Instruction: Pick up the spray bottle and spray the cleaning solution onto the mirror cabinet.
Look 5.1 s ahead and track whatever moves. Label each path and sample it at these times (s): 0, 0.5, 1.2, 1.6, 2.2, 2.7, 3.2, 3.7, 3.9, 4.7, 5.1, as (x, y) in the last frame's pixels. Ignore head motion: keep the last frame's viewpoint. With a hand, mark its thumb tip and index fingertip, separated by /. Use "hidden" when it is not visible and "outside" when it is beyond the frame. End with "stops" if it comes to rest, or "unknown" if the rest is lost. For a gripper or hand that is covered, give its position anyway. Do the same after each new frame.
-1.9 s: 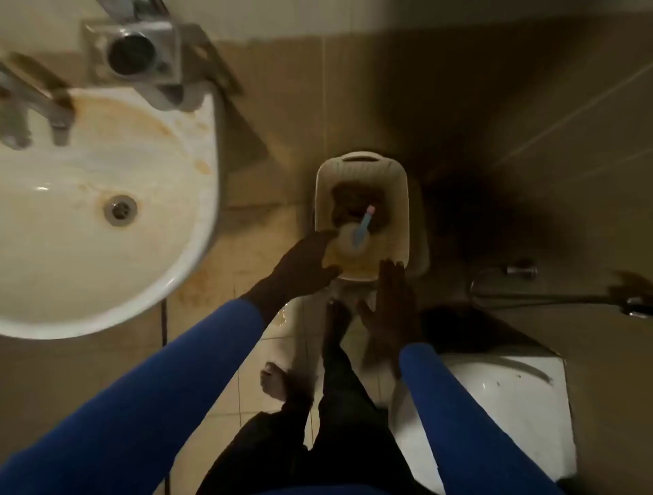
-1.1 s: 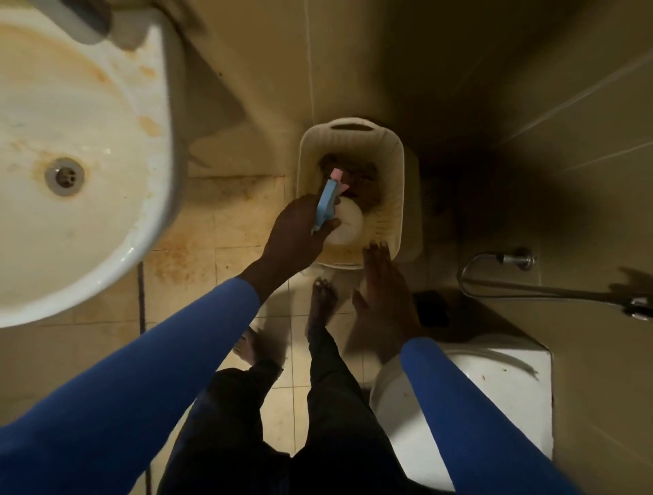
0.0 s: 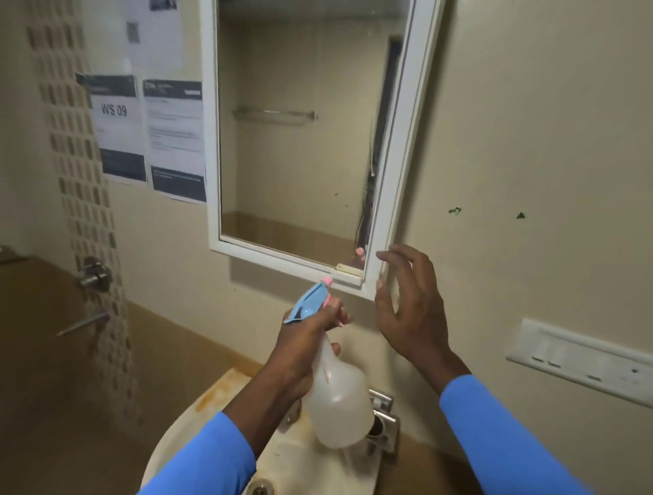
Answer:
translucent spray bottle with blue and pink trigger: (331, 384) (272, 353) (211, 261) (235, 225) (258, 160) (216, 198) (233, 306) (100, 355) outside outside outside
mirrored cabinet door: (303, 128) (303, 128) (303, 128) (303, 128) (303, 128) (303, 128) (308, 121) (180, 84) (143, 79) (125, 117) (125, 117)
left hand: (344, 301)/(344, 303) (258, 269)/(257, 291) (185, 185)/(193, 202) (256, 130)/(256, 157) (242, 38)/(252, 72) (218, 76)/(227, 112) (275, 200)/(276, 226) (144, 219)/(161, 236) (30, 208)/(50, 241) outside outside
right hand: (386, 285)/(382, 257) (379, 226)/(376, 194) (356, 156)/(369, 110) (361, 155)/(386, 100) (360, 160)/(387, 102) (338, 235)/(343, 209) (338, 290)/(345, 271) (159, 242)/(176, 235) (55, 228)/(79, 217) (203, 177)/(216, 135) (218, 195)/(233, 128)

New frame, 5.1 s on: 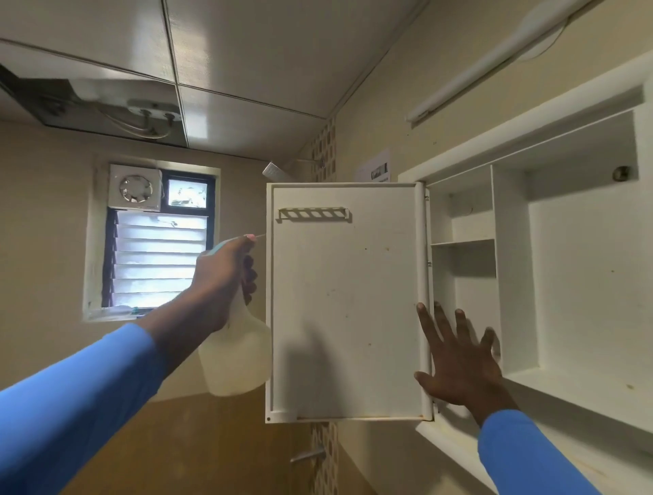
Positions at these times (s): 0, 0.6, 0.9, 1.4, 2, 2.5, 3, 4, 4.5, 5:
translucent spray bottle with blue and pink trigger: (237, 339) (319, 403) outside outside (397, 337) (409, 351) (396, 409) (427, 409) outside outside
left hand: (256, 236)/(257, 261) (352, 298)/(354, 321) (344, 381)/(343, 410) (315, 393)/(315, 413) (414, 252)/(416, 263) (406, 259)/(411, 276) (440, 326)/(433, 342) (473, 302)/(471, 342) (489, 443)/(476, 475) (430, 446)/(425, 476)
right hand: (411, 368)/(425, 301) (409, 370)/(425, 303) (409, 374)/(422, 306) (411, 368)/(421, 300) (581, 301)/(550, 244) (602, 278)/(594, 218) (625, 295)/(612, 220) outside/(646, 242) outside/(651, 312) outside/(647, 318)

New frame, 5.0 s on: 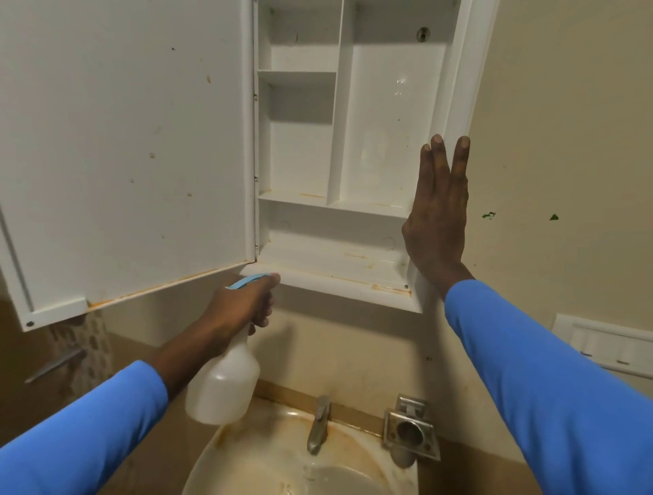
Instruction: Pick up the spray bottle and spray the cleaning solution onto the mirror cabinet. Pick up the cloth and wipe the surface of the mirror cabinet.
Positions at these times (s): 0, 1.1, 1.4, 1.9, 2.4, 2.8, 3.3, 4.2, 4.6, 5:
translucent spray bottle with blue and pink trigger: (228, 371) outside outside (230, 399) (390, 388) outside outside outside stops
mirrored cabinet door: (128, 133) (146, 103) (159, 113) (310, 130) (330, 144) hidden hidden hidden hidden hidden
left hand: (277, 274)/(274, 299) outside outside (253, 222)/(268, 274) (418, 252)/(416, 290) (505, 444)/(517, 479) outside outside outside outside
right hand: (447, 208)/(435, 145) (24, 219)/outside (2, 230)/(21, 186) (379, 238)/(365, 212) (443, 267)/(426, 221) (522, 462)/(509, 425) outside outside outside outside

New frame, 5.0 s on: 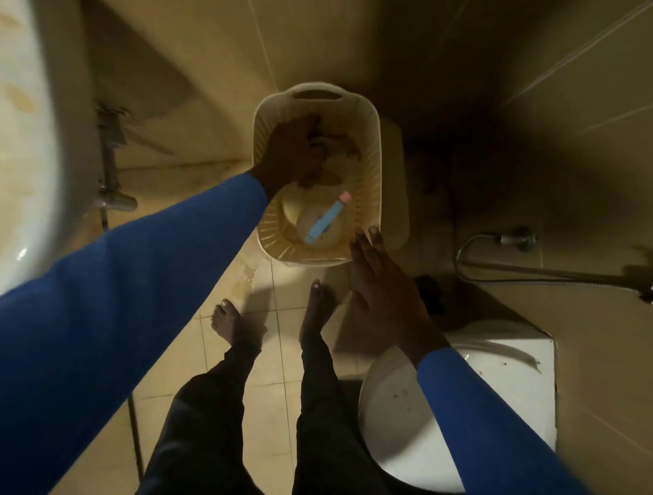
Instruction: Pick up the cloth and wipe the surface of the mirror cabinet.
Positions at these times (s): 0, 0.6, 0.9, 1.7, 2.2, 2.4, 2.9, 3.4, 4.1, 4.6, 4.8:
right hand: (352, 285)/(356, 238) outside unknown

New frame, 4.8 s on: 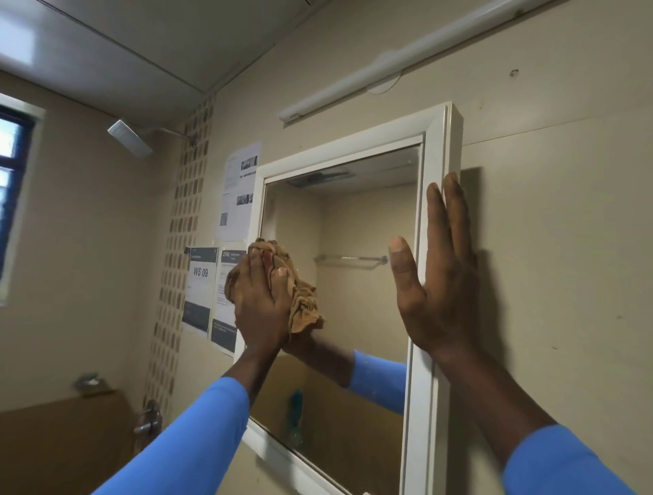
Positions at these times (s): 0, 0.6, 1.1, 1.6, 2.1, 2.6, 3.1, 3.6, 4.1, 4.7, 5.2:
brown cloth: (286, 289) (386, 329) (279, 320) (378, 394) (263, 395) (330, 480) (258, 360) (311, 209) (309, 424) (334, 215) (341, 421)
left hand: (277, 270)/(255, 251) (410, 327)/(388, 268) (267, 299)/(250, 278) (394, 395)/(368, 340) (264, 389)/(241, 359) outside/(337, 450) (265, 348)/(238, 310) (323, 203)/(304, 163) (321, 457)/(326, 401) (347, 204)/(325, 168) (366, 467)/(365, 394)
right hand: (402, 237)/(437, 188) (392, 266)/(438, 208) (390, 301)/(436, 247) (398, 305)/(437, 254) (391, 323)/(436, 273) (387, 325)/(432, 274) (387, 328)/(426, 277) (382, 323)/(424, 278) (382, 328)/(423, 278) (372, 329)/(418, 279) (391, 324)/(450, 281)

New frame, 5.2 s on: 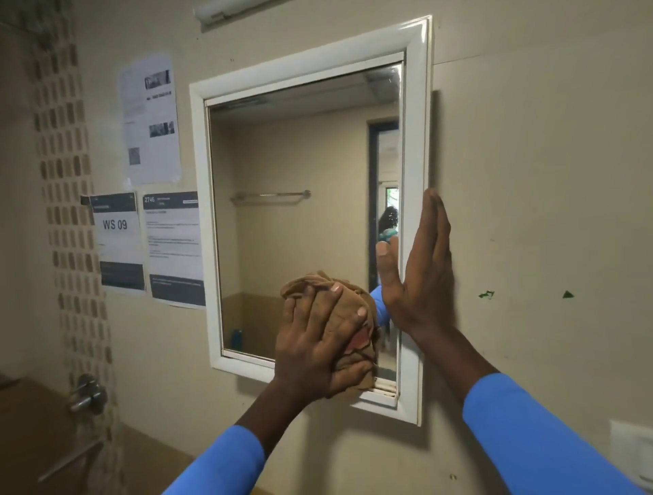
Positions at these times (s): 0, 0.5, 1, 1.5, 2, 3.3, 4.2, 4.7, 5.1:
brown cloth: (342, 329) (347, 114) (398, 217) (394, 364) (373, 415) outside (23, 108) (187, 143) (191, 183)
mirrored cabinet door: (303, 225) (303, 225) (303, 225) (303, 225) (304, 223) (113, 254) (114, 240) (119, 231) (119, 231)
left hand: (368, 356)/(360, 303) (375, 105)/(339, 55) (426, 217)/(403, 170) (424, 397)/(412, 349) (389, 447)/(396, 400) outside (49, 126)/(11, 73) (202, 159)/(199, 114) (215, 195)/(212, 162)
right hand: (389, 238)/(431, 196) (386, 240)/(431, 194) (446, 225)/(435, 204) (417, 271)/(433, 237) (411, 328)/(432, 282) (3, 299)/(21, 288) (203, 245)/(215, 191) (202, 256)/(215, 198) (207, 253)/(223, 206)

